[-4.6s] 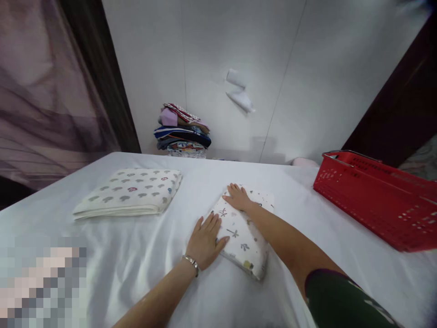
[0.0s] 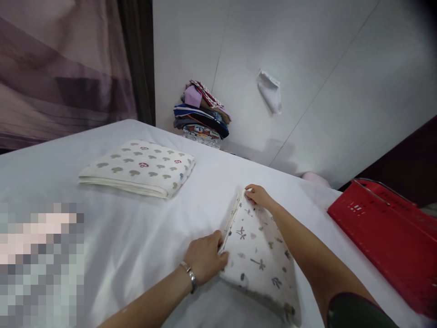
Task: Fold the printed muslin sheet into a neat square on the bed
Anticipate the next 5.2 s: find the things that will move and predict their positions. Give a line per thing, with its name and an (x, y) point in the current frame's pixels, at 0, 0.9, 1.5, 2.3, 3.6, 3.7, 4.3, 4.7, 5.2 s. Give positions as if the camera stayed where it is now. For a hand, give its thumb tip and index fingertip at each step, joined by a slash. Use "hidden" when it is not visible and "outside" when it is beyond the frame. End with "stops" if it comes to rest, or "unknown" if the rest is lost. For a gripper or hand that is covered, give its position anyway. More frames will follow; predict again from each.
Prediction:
left hand: (224, 253)/(220, 248) (224, 253)/(220, 249) (224, 252)/(221, 248) (224, 253)/(221, 249) (226, 253)/(221, 247) (225, 253)/(222, 247) (230, 244)/(220, 247) (225, 255)/(215, 259) (228, 274)/(223, 269)
right hand: (246, 195)/(244, 192) (248, 192)/(246, 191) (248, 195)/(247, 192) (247, 193)/(246, 188) (246, 194)/(246, 189) (248, 196)/(248, 188) (240, 211)/(241, 198) (233, 257)/(234, 229) (236, 255)/(234, 229)

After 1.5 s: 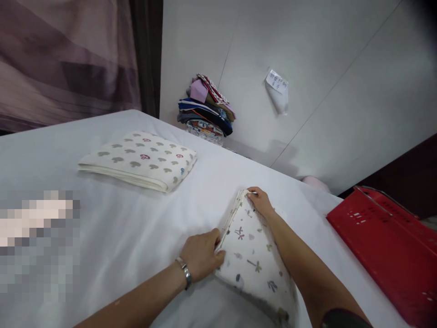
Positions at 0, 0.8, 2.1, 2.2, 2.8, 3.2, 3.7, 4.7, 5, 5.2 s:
left hand: (221, 251)/(218, 247) (221, 251)/(218, 247) (223, 252)/(218, 246) (222, 252)/(219, 246) (228, 243)/(217, 245) (222, 254)/(211, 257) (224, 274)/(219, 268) (225, 274)/(210, 278) (224, 267)/(214, 270) (223, 267)/(210, 272)
right hand: (249, 194)/(247, 191) (248, 193)/(246, 187) (246, 193)/(246, 188) (248, 196)/(249, 188) (239, 211)/(241, 197) (230, 256)/(232, 228) (232, 255)/(232, 228) (238, 252)/(232, 235) stops

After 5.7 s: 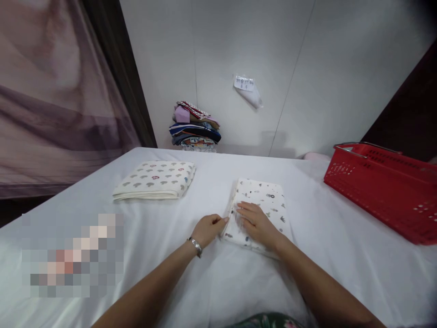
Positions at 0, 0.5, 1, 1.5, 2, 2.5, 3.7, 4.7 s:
left hand: (229, 217)/(222, 229) (234, 206)/(231, 213) (239, 195)/(232, 199) (241, 185)/(234, 190) (240, 181)/(235, 185) (239, 179)/(235, 183) (250, 198)/(246, 191) (254, 204)/(247, 194)
right hand: (244, 220)/(234, 212) (241, 226)/(233, 220) (241, 226)/(233, 219) (241, 226)/(233, 219) (241, 226)/(233, 219) (241, 224)/(233, 219) (240, 225)/(232, 219) (268, 200)/(270, 192)

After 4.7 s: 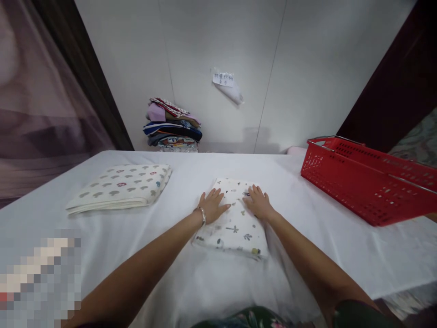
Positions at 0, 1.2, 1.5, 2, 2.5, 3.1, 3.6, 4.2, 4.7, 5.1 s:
left hand: (229, 206)/(224, 195) (213, 232)/(212, 218) (213, 232)/(211, 217) (204, 227)/(205, 220) stops
right hand: (244, 200)/(247, 191) (216, 189)/(216, 182) (217, 188)/(217, 181) (219, 183)/(217, 182) (217, 181)/(215, 180) (218, 184)/(217, 182) (218, 184)/(217, 183) (213, 194)/(212, 187) (206, 215)/(207, 201) (205, 232)/(205, 215)

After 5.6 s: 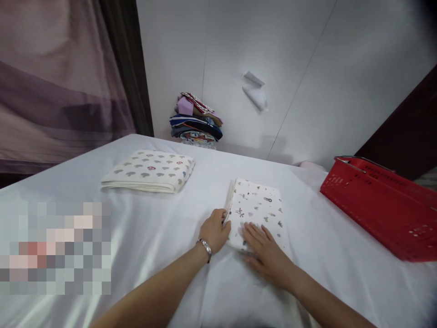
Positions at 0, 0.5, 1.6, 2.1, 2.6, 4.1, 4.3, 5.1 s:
white muslin sheet with small tropical prints: (255, 215) (256, 219) (274, 220) (273, 221) (274, 217) (219, 223) (226, 221) (228, 220)
left hand: (228, 222)/(227, 214) (230, 214)/(222, 208) (236, 189)/(228, 188) (245, 188)/(240, 187) (242, 184)/(239, 180) (218, 180)/(209, 180) (224, 178)/(214, 181) (214, 175)/(212, 177)
right hand: (248, 258)/(241, 231) (285, 228)/(288, 218) (277, 271)/(269, 240) (265, 269)/(256, 251) (285, 259)/(275, 238) (262, 205)/(263, 197) (264, 206)/(264, 198) (265, 206)/(263, 203)

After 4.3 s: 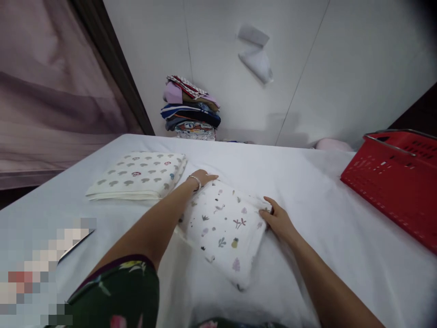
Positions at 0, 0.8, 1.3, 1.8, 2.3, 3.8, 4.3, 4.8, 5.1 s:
white muslin sheet with small tropical prints: (220, 227) (220, 227) (221, 226) (224, 225) (220, 220) (218, 219) (219, 221) (221, 225) (220, 218)
left hand: (217, 177)/(208, 179) (205, 174)/(203, 176) (204, 173)/(203, 176) (221, 197)/(215, 182) (216, 215)/(211, 197) (208, 222)/(207, 205) (175, 204)/(168, 201) (182, 198)/(178, 196) (190, 179)/(186, 173)
right hand: (262, 210)/(264, 197) (263, 210)/(262, 204) (264, 210)/(261, 205) (235, 240)/(235, 218) (247, 224)/(250, 205) (238, 235)/(241, 213) (257, 206)/(259, 195) (256, 214)/(254, 207) (258, 228)/(253, 216)

